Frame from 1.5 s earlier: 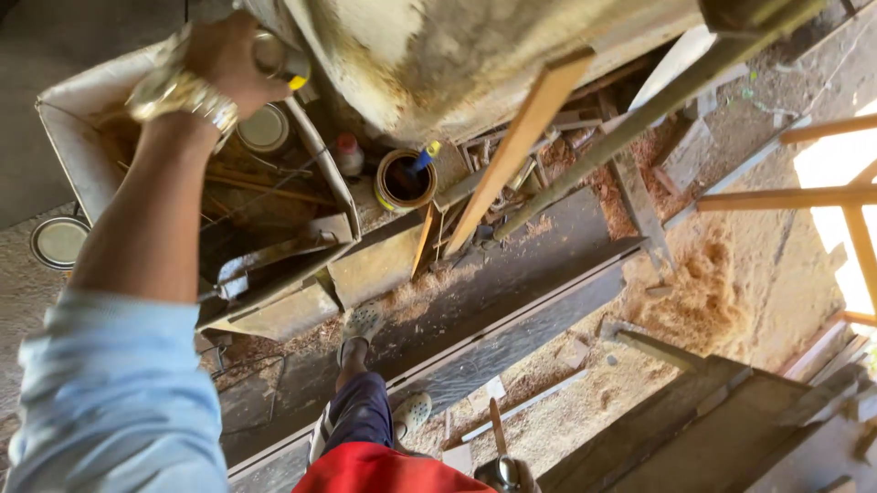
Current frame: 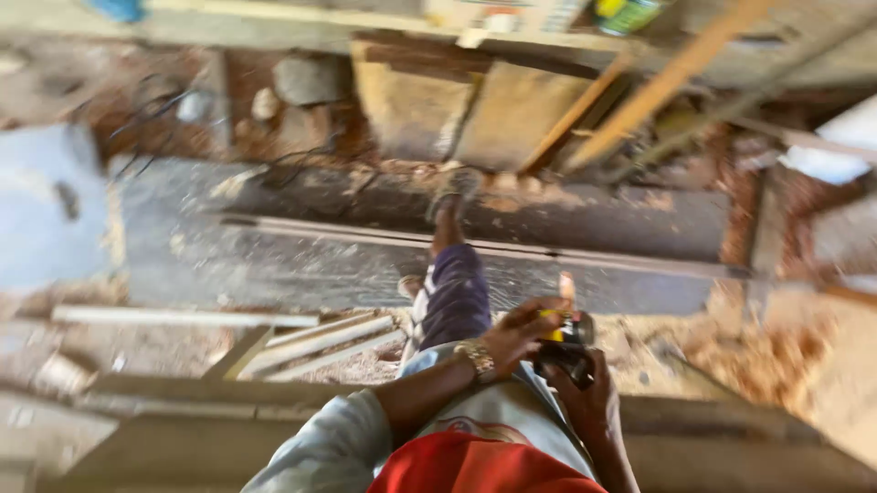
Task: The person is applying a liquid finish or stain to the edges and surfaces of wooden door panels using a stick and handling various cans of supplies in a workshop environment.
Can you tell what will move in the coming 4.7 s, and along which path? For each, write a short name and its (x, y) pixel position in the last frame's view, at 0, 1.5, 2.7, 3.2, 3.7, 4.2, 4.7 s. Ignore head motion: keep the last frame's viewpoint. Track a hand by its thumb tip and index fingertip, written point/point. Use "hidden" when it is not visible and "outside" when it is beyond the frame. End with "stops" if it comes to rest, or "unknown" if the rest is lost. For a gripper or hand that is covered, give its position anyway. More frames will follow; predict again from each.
small can with yellow label: (567, 329) (480, 302) (444, 338) (546, 313) (601, 349) (738, 306) (812, 294)
small can with blue label: (562, 364) (479, 343) (428, 376) (515, 341) (571, 367) (714, 327) (793, 317)
thin wooden stick: (567, 299) (489, 295) (538, 340) (649, 441) (657, 488) (781, 460) (860, 451)
left hand: (553, 317)/(566, 307) (461, 282)/(490, 297) (458, 371)/(459, 325) (548, 283)/(551, 317) (605, 319)/(604, 355) (746, 279)/(745, 318) (814, 262)/(819, 301)
right hand: (551, 367)/(569, 351) (474, 334)/(488, 297) (543, 347)/(535, 352) (653, 430)/(649, 414) (700, 462)/(676, 449) (814, 446)/(815, 420) outside/(871, 405)

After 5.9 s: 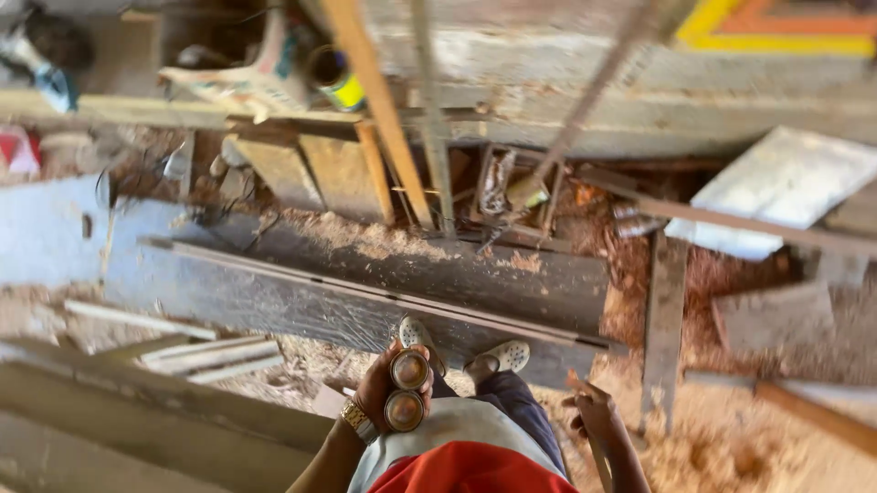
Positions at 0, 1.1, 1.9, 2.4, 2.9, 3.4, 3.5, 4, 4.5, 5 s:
small can with yellow label: (408, 370) (224, 417) (268, 413) (227, 426) (171, 399) (124, 380) (127, 371) (82, 292) (31, 246) outside
small can with blue label: (403, 409) (252, 427) (287, 426) (274, 343) (233, 245) (138, 335) (114, 340) (43, 258) outside outside
thin wooden stick: (589, 425) hidden (259, 401) (290, 322) (256, 252) (129, 310) (103, 318) (39, 251) outside outside
left hand: (395, 340)/(425, 357) (193, 428)/(232, 402) (243, 427)/(273, 397) (209, 434)/(228, 408) (179, 398)/(172, 380) (131, 378)/(125, 363) (134, 368)/(133, 356) (68, 284)/(99, 277) (14, 238)/(52, 232) outside

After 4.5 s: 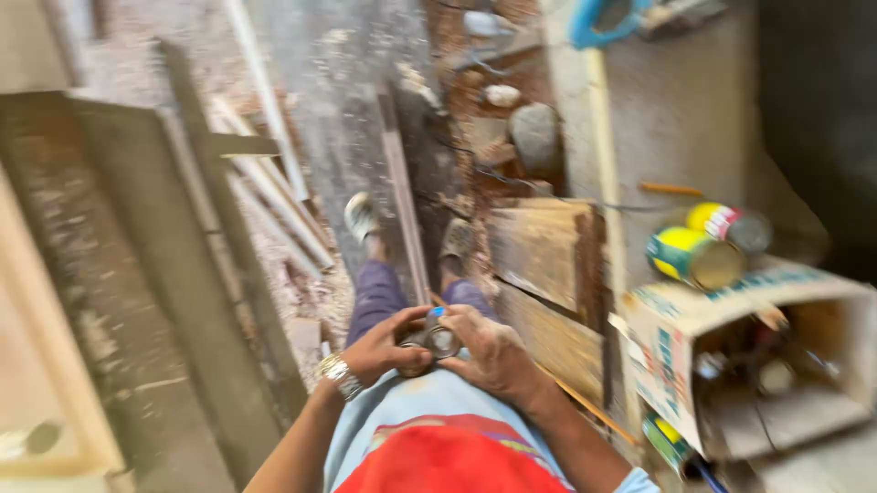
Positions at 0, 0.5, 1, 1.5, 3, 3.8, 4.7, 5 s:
small can with yellow label: (412, 349) (280, 176) (137, 54) outside outside outside outside outside
small can with blue label: (440, 337) (281, 139) outside outside outside outside outside outside
thin wooden stick: (438, 301) (276, 95) outside outside outside outside outside outside
left hand: (422, 355)/(426, 309) (289, 171)/(312, 146) (131, 36)/(172, 16) outside outside outside outside outside
right hand: (441, 365)/(440, 321) (287, 175)/(277, 113) (116, 27)/outside outside outside outside outside outside

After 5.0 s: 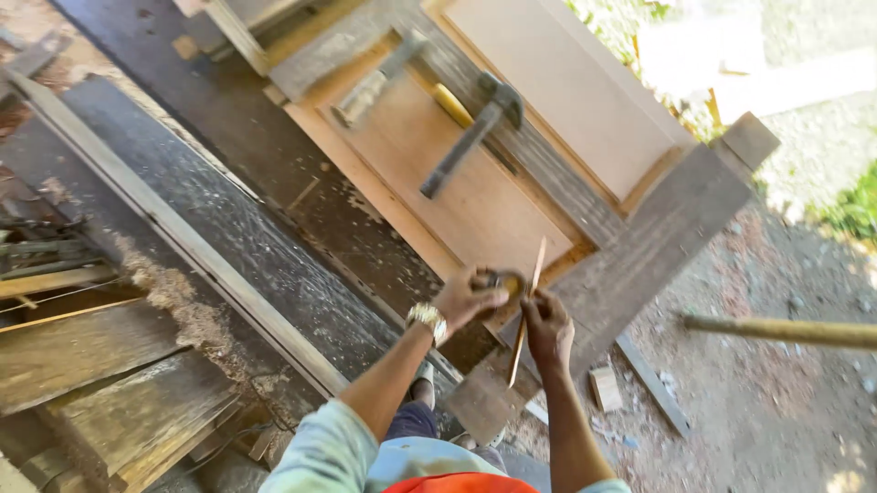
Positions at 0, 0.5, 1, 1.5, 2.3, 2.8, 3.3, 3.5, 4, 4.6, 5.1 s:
small can with yellow label: (484, 286) (362, 390) (277, 333) (161, 270) (36, 97) outside outside stops
small can with blue label: (508, 285) (363, 352) (298, 298) (180, 236) (99, 36) outside outside outside stops
thin wooden stick: (526, 312) (518, 314) (344, 273) (108, 179) outside outside outside outside outside outside (256, 36)
try square with silver handle: (281, 49) (281, 49) (281, 49) (281, 49) (281, 49) (281, 49) (281, 49) (281, 49) (266, 29) outside (320, 64)
left hand: (508, 297)/(499, 275) (354, 362)/(359, 354) (276, 303)/(285, 291) (146, 238)/(169, 237) outside/(46, 82) outside outside outside outside (94, 56)/(104, 72) (93, 66)/(110, 80)
right hand: (525, 300)/(535, 289) (517, 300)/(524, 293) (361, 269)/(368, 266) (164, 228)/(170, 201) (70, 42)/(83, 16) outside outside outside outside outside (269, 64)/(294, 51)

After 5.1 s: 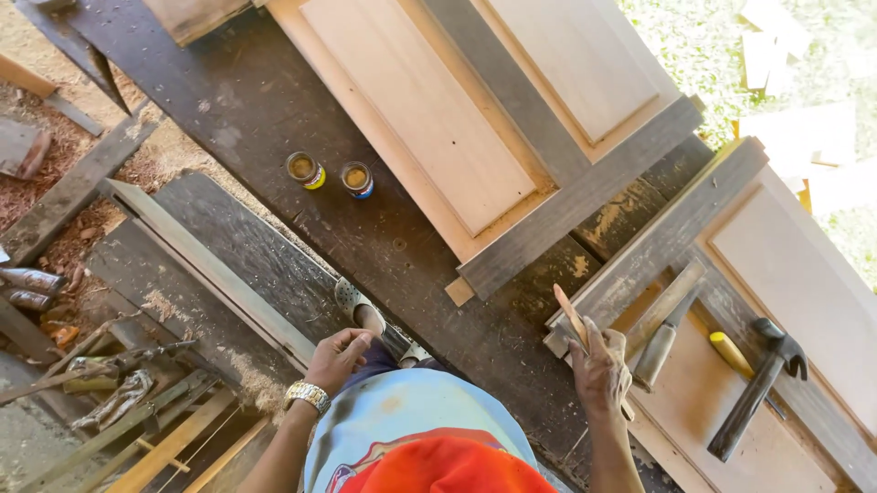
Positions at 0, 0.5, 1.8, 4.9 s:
small can with yellow label: (306, 171) (306, 171) (349, 204) (532, 354)
small can with blue label: (356, 179) (356, 179) (374, 193) (554, 380)
thin wooden stick: (586, 342) (539, 317) (525, 303) (525, 303)
left hand: (367, 337)/(373, 339) (359, 286)/(345, 265) (350, 219)/(343, 171) (359, 345)/(349, 373)
right hand: (568, 341)/(589, 322) (537, 297)/(550, 290) (370, 206)/(376, 164) unknown

